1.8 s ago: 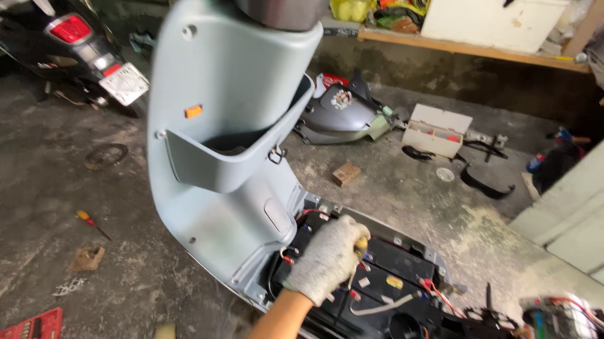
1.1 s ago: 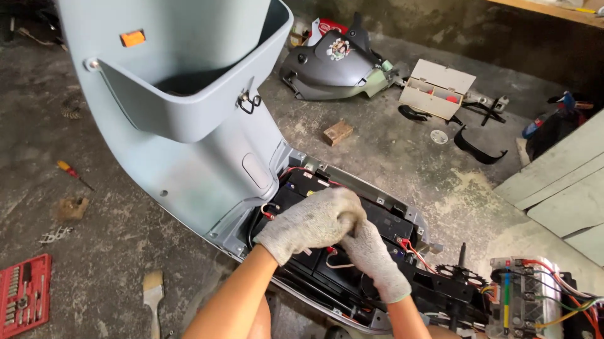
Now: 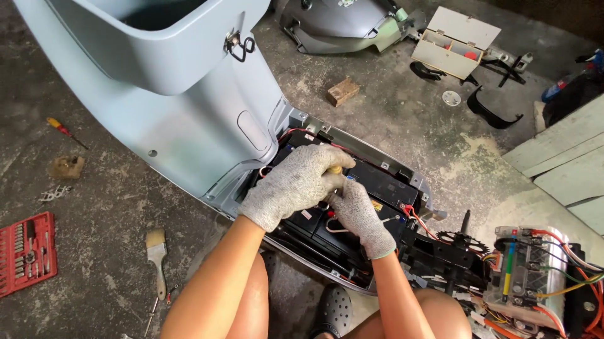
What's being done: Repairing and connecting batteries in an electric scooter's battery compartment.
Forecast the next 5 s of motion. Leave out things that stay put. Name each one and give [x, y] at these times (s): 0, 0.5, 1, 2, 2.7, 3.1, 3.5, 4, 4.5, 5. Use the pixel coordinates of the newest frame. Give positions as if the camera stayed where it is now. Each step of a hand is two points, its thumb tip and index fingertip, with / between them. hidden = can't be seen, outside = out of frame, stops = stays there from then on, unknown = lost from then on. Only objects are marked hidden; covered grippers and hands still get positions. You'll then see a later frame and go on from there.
left hand: [344, 182]/[347, 164] [337, 174]/[345, 157] [337, 180]/[340, 165] [347, 178]/[340, 165] [344, 173]/[348, 156] [338, 171]/[338, 160] [363, 181]/[333, 162] [354, 177]/[337, 159] [350, 183]/[350, 165] [332, 172]/[324, 158]
right hand: [323, 196]/[323, 186] [327, 191]/[327, 177] [321, 197]/[324, 176] [323, 195]/[327, 177] [323, 196]/[325, 187] [321, 199]/[330, 182] [324, 194]/[335, 189] [328, 196]/[334, 189] [319, 199]/[326, 183] [326, 198]/[330, 185]

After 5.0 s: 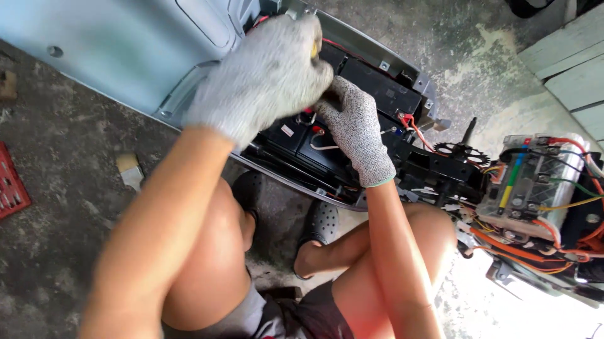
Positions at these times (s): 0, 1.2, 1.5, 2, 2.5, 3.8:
yellow and black handled screwdriver: [315, 50] [310, 86] [295, 95] [302, 89] [291, 98] [287, 104]
left hand: [319, 68]/[307, 46] [297, 73]/[308, 74] [283, 77]/[286, 73] [302, 81]/[296, 69] [295, 101]/[263, 82] [282, 105]/[257, 87]
right hand: [314, 104]/[320, 86] [311, 140]/[305, 114] [311, 141]/[302, 114] [309, 138]/[301, 110] [307, 143]/[302, 116] [319, 130]/[309, 109]

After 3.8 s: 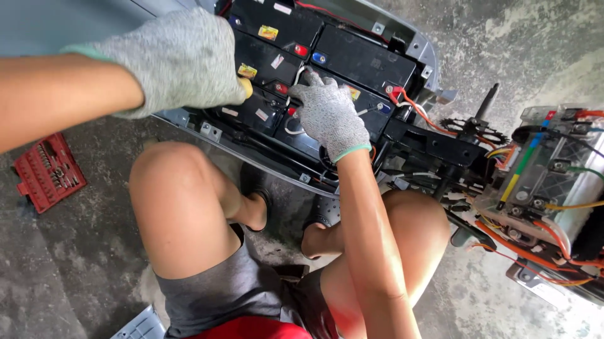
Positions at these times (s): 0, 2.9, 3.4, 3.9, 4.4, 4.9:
yellow and black handled screwdriver: [244, 89] hidden outside [363, 4] outside [82, 216]
right hand: [299, 112]/[289, 89] [355, 60]/[361, 49] [357, 74]/[365, 68] [354, 85]/[362, 74] [358, 81]/[360, 68] [435, 125]/[438, 109]

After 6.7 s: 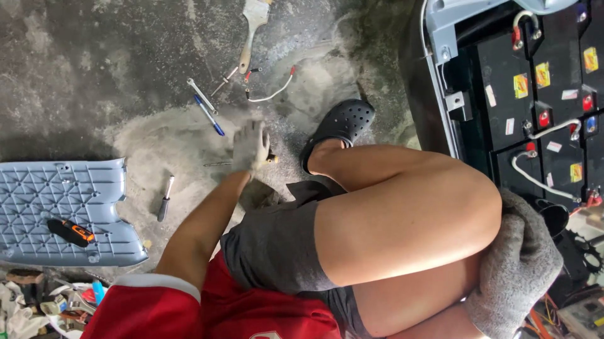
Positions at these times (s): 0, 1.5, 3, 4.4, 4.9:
white jumper wire with red and black ring terminals: [274, 95] outside outside [542, 334] outside
left hand: [271, 139]/[265, 124] [511, 285]/[521, 279] outside [572, 244]/[576, 241] [542, 234]/[534, 229]
right hand: [513, 216]/[508, 196] outside/[568, 330] [510, 338]/[507, 325] outside unknown

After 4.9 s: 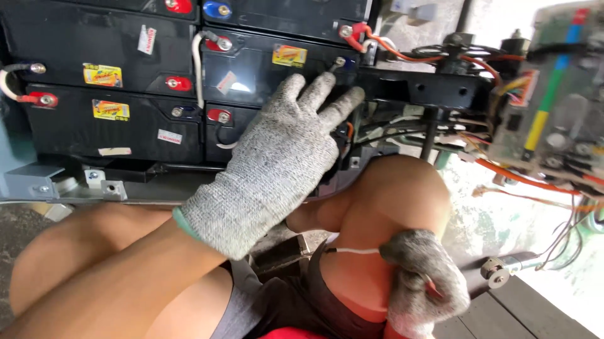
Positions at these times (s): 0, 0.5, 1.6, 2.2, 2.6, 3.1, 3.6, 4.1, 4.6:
white jumper wire with red and black ring terminals: [390, 268] [387, 267] [371, 278] outside outside outside [358, 324] [261, 288] [105, 128]
left hand: [311, 154]/[307, 154] [328, 171]/[329, 162] [346, 191]/[335, 184] [384, 323]/[410, 311] [368, 331]/[399, 315] [360, 326]/[382, 315] [338, 313]/[347, 292] outside outside

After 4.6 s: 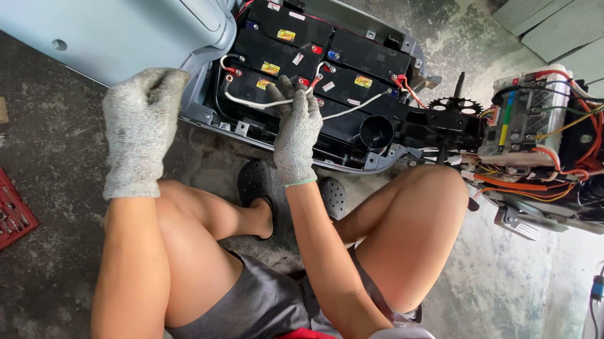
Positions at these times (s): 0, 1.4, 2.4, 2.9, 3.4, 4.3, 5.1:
white jumper wire with red and black ring terminals: [269, 105] [273, 93] [270, 88] [272, 86] [269, 85] [273, 85] [277, 85]
left hand: [183, 75]/[182, 74] [274, 102]/[274, 93] [258, 84]/[258, 82] [259, 80]/[257, 81] stops
right hand: [303, 92]/[297, 81] [297, 108]/[294, 95] [288, 270]/[282, 263] [338, 144]/[337, 130] [316, 95]/[309, 80] [304, 92]/[296, 83] [297, 92]/[308, 80]

